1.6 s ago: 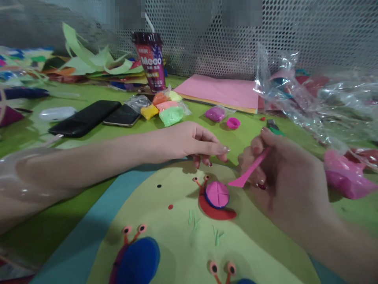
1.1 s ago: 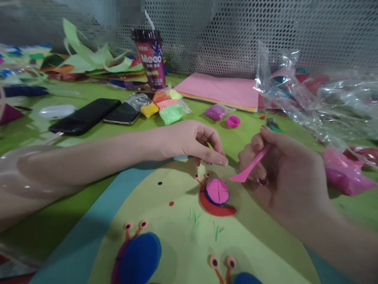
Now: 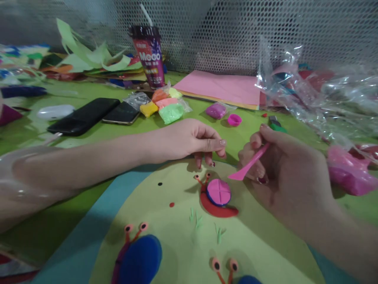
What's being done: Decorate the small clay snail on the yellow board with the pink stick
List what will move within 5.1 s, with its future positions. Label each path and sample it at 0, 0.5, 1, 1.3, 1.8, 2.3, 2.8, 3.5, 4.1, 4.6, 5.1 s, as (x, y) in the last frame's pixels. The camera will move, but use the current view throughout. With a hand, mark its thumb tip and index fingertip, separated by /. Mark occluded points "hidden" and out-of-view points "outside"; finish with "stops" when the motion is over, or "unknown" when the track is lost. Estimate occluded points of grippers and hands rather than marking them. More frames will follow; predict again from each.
pink plastic sculpting stick: (252, 162) (254, 145) (262, 141) (264, 139) (263, 141) (276, 175) (247, 201) (273, 139) (268, 136) (277, 139) (249, 151)
left hand: (232, 149)/(221, 158) (238, 149)/(219, 157) (233, 149)/(220, 158) (225, 147)/(222, 155) (222, 150)/(223, 156) (223, 151)/(222, 156) (227, 155)/(221, 158) (233, 147)/(222, 156) (228, 149)/(219, 158) (232, 137)/(220, 145) (234, 137)/(222, 148)
right hand: (259, 129)/(259, 146) (268, 128)/(263, 139) (276, 118)/(259, 133) (277, 115)/(261, 132) (286, 116)/(271, 140) (298, 115)/(284, 166) (229, 158)/(245, 207) (299, 103)/(269, 139) (282, 113)/(254, 137) (296, 101)/(273, 137) (232, 140)/(226, 142)

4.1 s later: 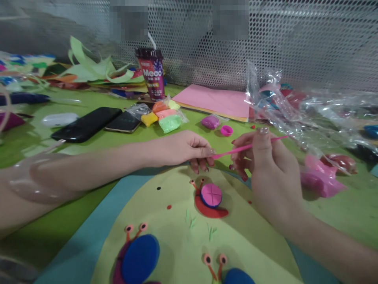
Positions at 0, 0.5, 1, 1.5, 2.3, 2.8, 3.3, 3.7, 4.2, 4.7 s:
pink plastic sculpting stick: (249, 147) (258, 149) (236, 159) (236, 158) (235, 157) (242, 155) (243, 167) (243, 176) (240, 177) (254, 172)
left hand: (219, 157)/(211, 165) (222, 147)/(212, 153) (223, 147)/(214, 156) (226, 154)/(214, 161) (218, 148)/(216, 153) (218, 143)/(214, 150) (215, 137)/(213, 144) (214, 138)/(212, 144) (215, 140)/(211, 148) (194, 148)/(199, 153)
right hand: (258, 130)/(239, 147) (269, 120)/(255, 148) (221, 150)/(217, 151) (216, 154)/(217, 158) (219, 150)/(222, 158) (228, 153)/(226, 160) unknown

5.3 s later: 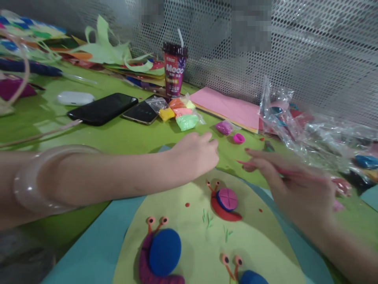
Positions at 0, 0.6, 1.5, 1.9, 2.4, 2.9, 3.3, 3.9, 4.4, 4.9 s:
pink plastic sculpting stick: (278, 170) (257, 180) (275, 172) (279, 168) (275, 180) (263, 182) (263, 184) (262, 183) stops
left hand: (203, 152)/(207, 154) (203, 150)/(205, 154) (204, 149)/(207, 153) (207, 147)/(208, 151) (218, 161)/(223, 169) (217, 161)/(224, 169) (217, 160)/(226, 168) (216, 158)/(223, 167) (219, 158)/(226, 167) (218, 158)/(227, 168)
right hand: (258, 159)/(252, 148) (239, 173)/(235, 173) (256, 162)/(243, 168) (256, 154)/(242, 155) (256, 169)/(247, 177) (251, 172)/(245, 177) (251, 174)/(245, 180) (251, 173)/(246, 179) (249, 174)/(243, 178) (247, 172)/(241, 178)

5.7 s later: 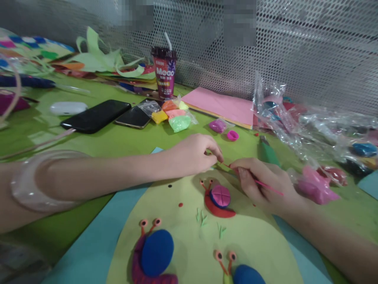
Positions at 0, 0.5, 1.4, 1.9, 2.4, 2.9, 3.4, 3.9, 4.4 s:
pink plastic sculpting stick: (254, 180) (256, 181) (283, 197) (256, 188) (249, 195) (254, 195) (244, 196) (247, 196) (243, 196)
left hand: (213, 156)/(222, 162) (211, 155)/(221, 158) (213, 153)/(222, 154) (215, 155)/(222, 158) (214, 155)/(221, 160) (216, 156)/(221, 160) (211, 160)/(213, 171) (211, 158)/(214, 169) (211, 158)/(214, 168)
right hand: (242, 171)/(232, 170) (243, 171)/(233, 173) (254, 180)/(240, 183) (230, 171)/(231, 195) (228, 180)/(230, 200) (229, 176)/(228, 195) (224, 180)/(222, 198) (227, 179)/(222, 195) (222, 180)/(222, 195)

